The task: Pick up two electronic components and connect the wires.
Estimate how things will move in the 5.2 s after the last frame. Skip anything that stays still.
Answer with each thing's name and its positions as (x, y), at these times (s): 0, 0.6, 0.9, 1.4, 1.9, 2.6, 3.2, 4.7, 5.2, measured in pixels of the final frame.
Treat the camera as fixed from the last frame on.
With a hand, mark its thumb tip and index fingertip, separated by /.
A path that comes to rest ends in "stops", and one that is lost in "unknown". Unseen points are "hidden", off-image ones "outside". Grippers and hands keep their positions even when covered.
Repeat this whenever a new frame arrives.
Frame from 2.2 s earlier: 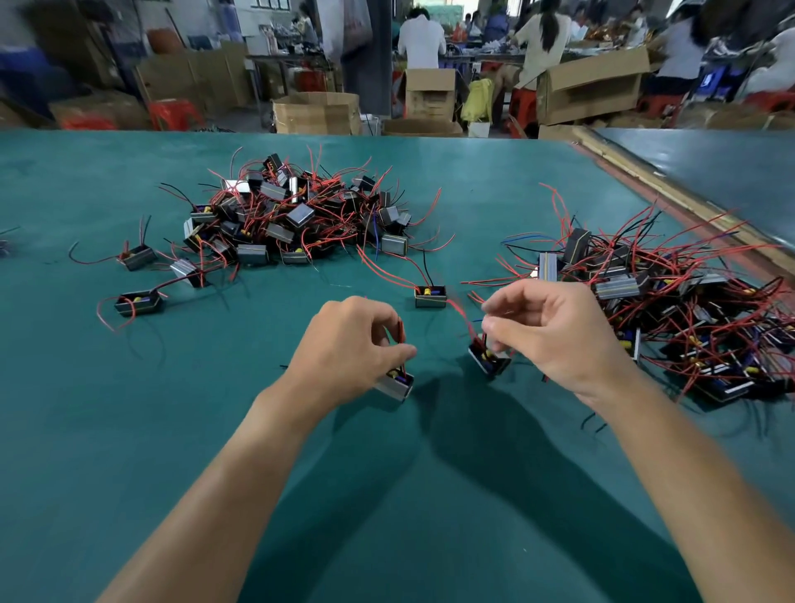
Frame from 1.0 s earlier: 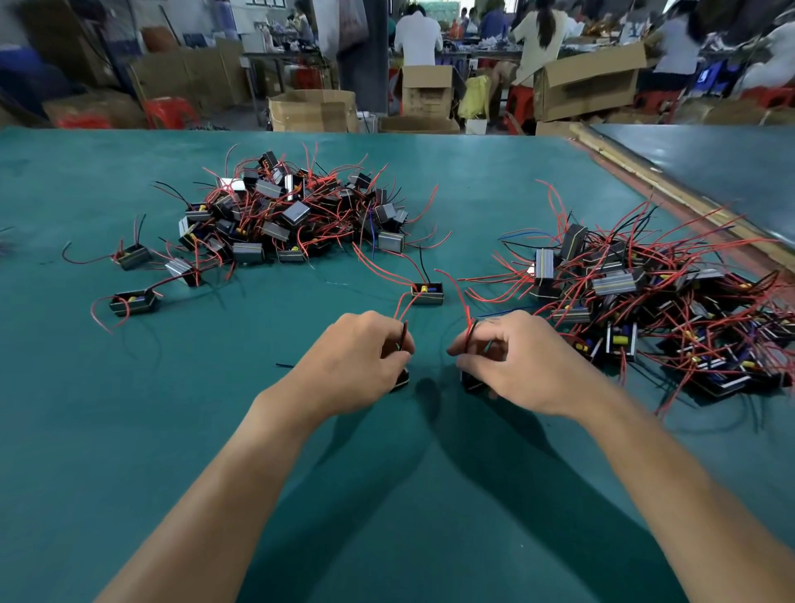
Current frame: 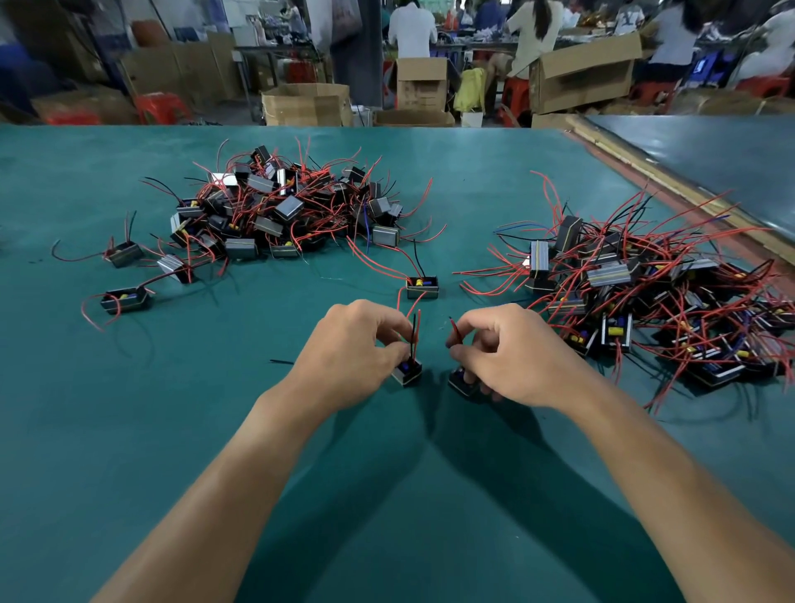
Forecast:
small black and silver electronic module with red and black wires: (407, 370) (408, 373) (408, 374) (407, 377) (405, 379) (403, 376) (402, 377) (410, 377) (417, 384)
left hand: (404, 345)/(417, 350) (405, 337)/(418, 343) (424, 348)/(400, 340) (434, 355)/(414, 353) (399, 350)/(411, 320) (423, 321)/(429, 330) (421, 331)/(424, 333) (424, 333)/(420, 333) (427, 320)/(430, 332)
right hand: (451, 346)/(453, 354) (444, 336)/(442, 353) (446, 337)/(446, 358) (450, 336)/(451, 357) (449, 333)/(453, 358) (441, 340)/(437, 359) (444, 342)/(438, 353) (447, 345)/(443, 349) (439, 362)/(451, 375)

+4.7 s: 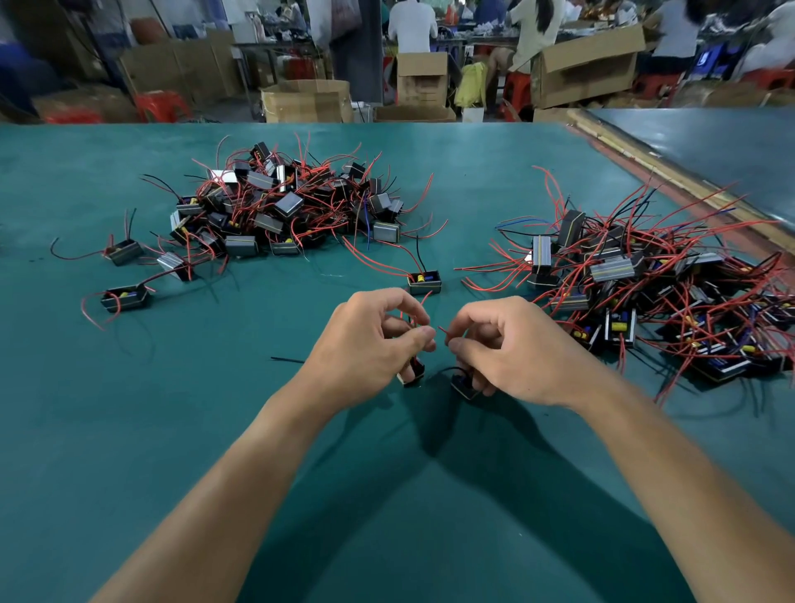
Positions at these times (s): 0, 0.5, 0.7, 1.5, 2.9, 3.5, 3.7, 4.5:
small black and silver electronic module with red and black wires: (412, 373) (420, 380) (423, 380) (428, 379) (413, 378) (413, 381) stops
small black and silver electronic module with red and black wires: (467, 384) (470, 388) (471, 389) (476, 383) (485, 385) stops
left hand: (426, 329)/(423, 329) (429, 316)/(432, 328) (433, 314)/(436, 328) (445, 331)/(453, 315) (435, 323)/(427, 318) (440, 324)/(439, 337) (435, 324)/(439, 337) (438, 331)/(443, 339)
right hand: (449, 341)/(446, 345) (441, 358)/(454, 371) (442, 361)/(453, 373) (453, 322)/(445, 333) (465, 334)/(444, 321) (443, 349)/(446, 345) (449, 346)/(443, 346) (435, 347)/(453, 333)

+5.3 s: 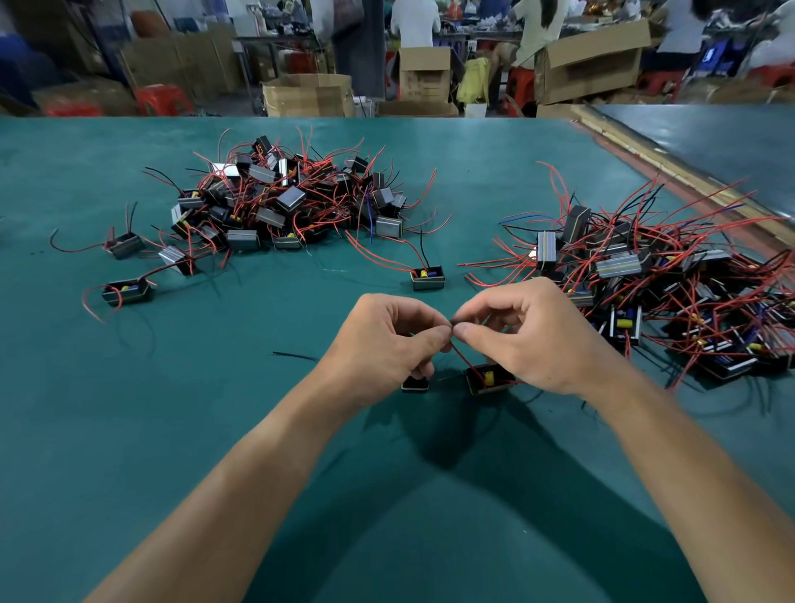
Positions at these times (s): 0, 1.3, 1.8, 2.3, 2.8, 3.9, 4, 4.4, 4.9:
small black and silver electronic module with red and black wires: (489, 378) (495, 384) (495, 388) (491, 377) (491, 377) (478, 380) (470, 373) (477, 394) (488, 421)
left hand: (443, 332)/(447, 342) (455, 333)/(458, 350) (458, 343)/(461, 353) (445, 333)/(449, 348) (454, 339)/(456, 355) (436, 313)/(429, 332) (428, 310)/(425, 327) (429, 312)/(432, 330) (432, 316)/(436, 335)
right hand: (454, 330)/(452, 334) (455, 323)/(462, 331) (462, 340)/(472, 355) (459, 342)/(455, 339) (459, 331)/(473, 350) (448, 376)/(464, 380) (460, 352)/(460, 357) (447, 367)/(435, 365) (440, 391)/(470, 408)

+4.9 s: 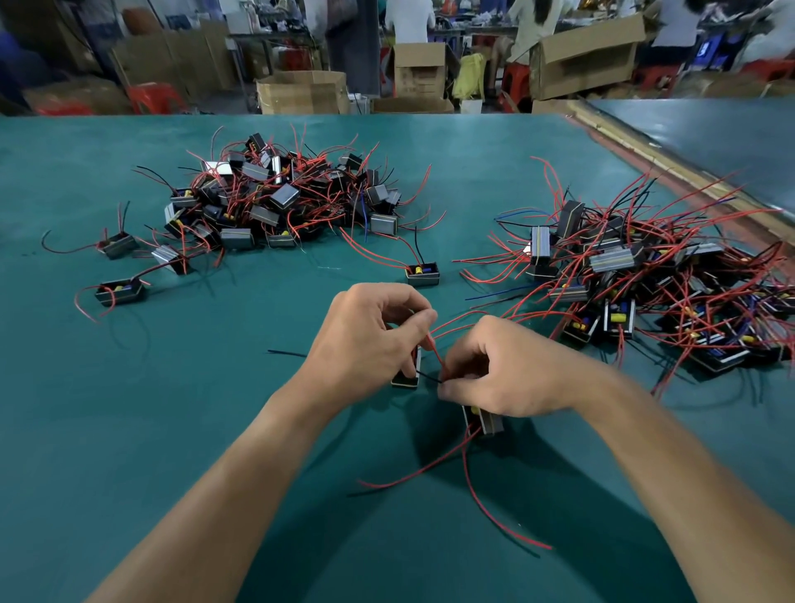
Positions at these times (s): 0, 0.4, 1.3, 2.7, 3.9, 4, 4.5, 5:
small black and silver electronic module with red and black wires: (406, 372) (407, 370) (408, 371) (419, 381) stops
small black and silver electronic module with red and black wires: (482, 415) (476, 412) (459, 401) (464, 401) stops
left hand: (426, 312)/(430, 331) (424, 308)/(425, 328) (421, 324)/(425, 336) (442, 331)/(437, 318) (440, 325)/(439, 327) (439, 324)/(437, 326) (439, 324)/(443, 321) (444, 328)/(435, 321)
right hand: (435, 386)/(464, 403) (434, 383)/(473, 388) (463, 373)/(475, 379) (456, 313)/(447, 317) (447, 323)/(444, 329) (448, 317)/(443, 330) (448, 320)/(446, 336) (453, 321)/(450, 323)

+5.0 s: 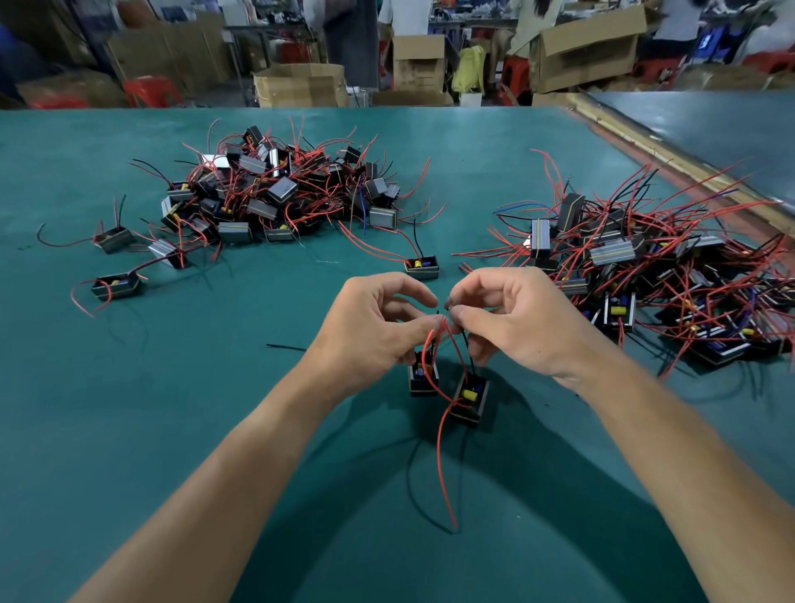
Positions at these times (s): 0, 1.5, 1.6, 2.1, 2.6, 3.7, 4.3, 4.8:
left hand: (444, 320)/(435, 313) (460, 330)/(464, 330) (462, 331)/(466, 331) (460, 336)/(465, 343) (458, 333)/(464, 338) (456, 321)/(454, 340) (455, 330)/(457, 345) (465, 328)/(468, 340)

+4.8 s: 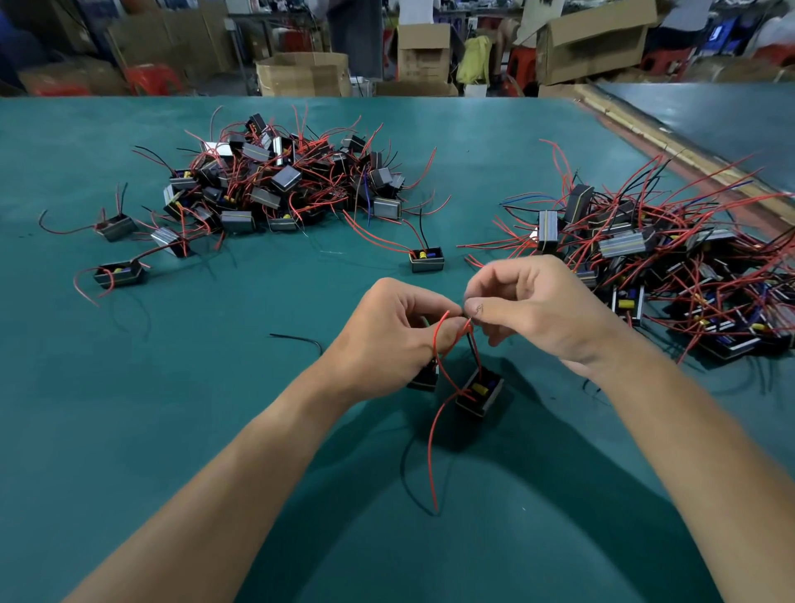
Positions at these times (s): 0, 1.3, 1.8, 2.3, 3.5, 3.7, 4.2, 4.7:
small black and silver electronic module with red and black wires: (424, 374) (425, 377) (432, 378) (418, 363) (626, 224) hidden hidden hidden
small black and silver electronic module with red and black wires: (479, 390) (477, 395) (475, 394) (449, 361) (618, 220) hidden hidden hidden
left hand: (468, 321)/(472, 334) (459, 318)/(453, 340) (471, 320)/(476, 334) (422, 285)/(426, 306) (395, 292)/(386, 302) (388, 298)/(386, 300) (308, 186)/(279, 162) (303, 189)/(279, 188)
right hand: (463, 307)/(469, 312) (466, 323)/(460, 313) (463, 328)/(485, 327) (433, 362)/(422, 328) (590, 226)/(638, 202) (541, 246)/(603, 182) (451, 317)/(441, 302) (441, 328)/(431, 333)

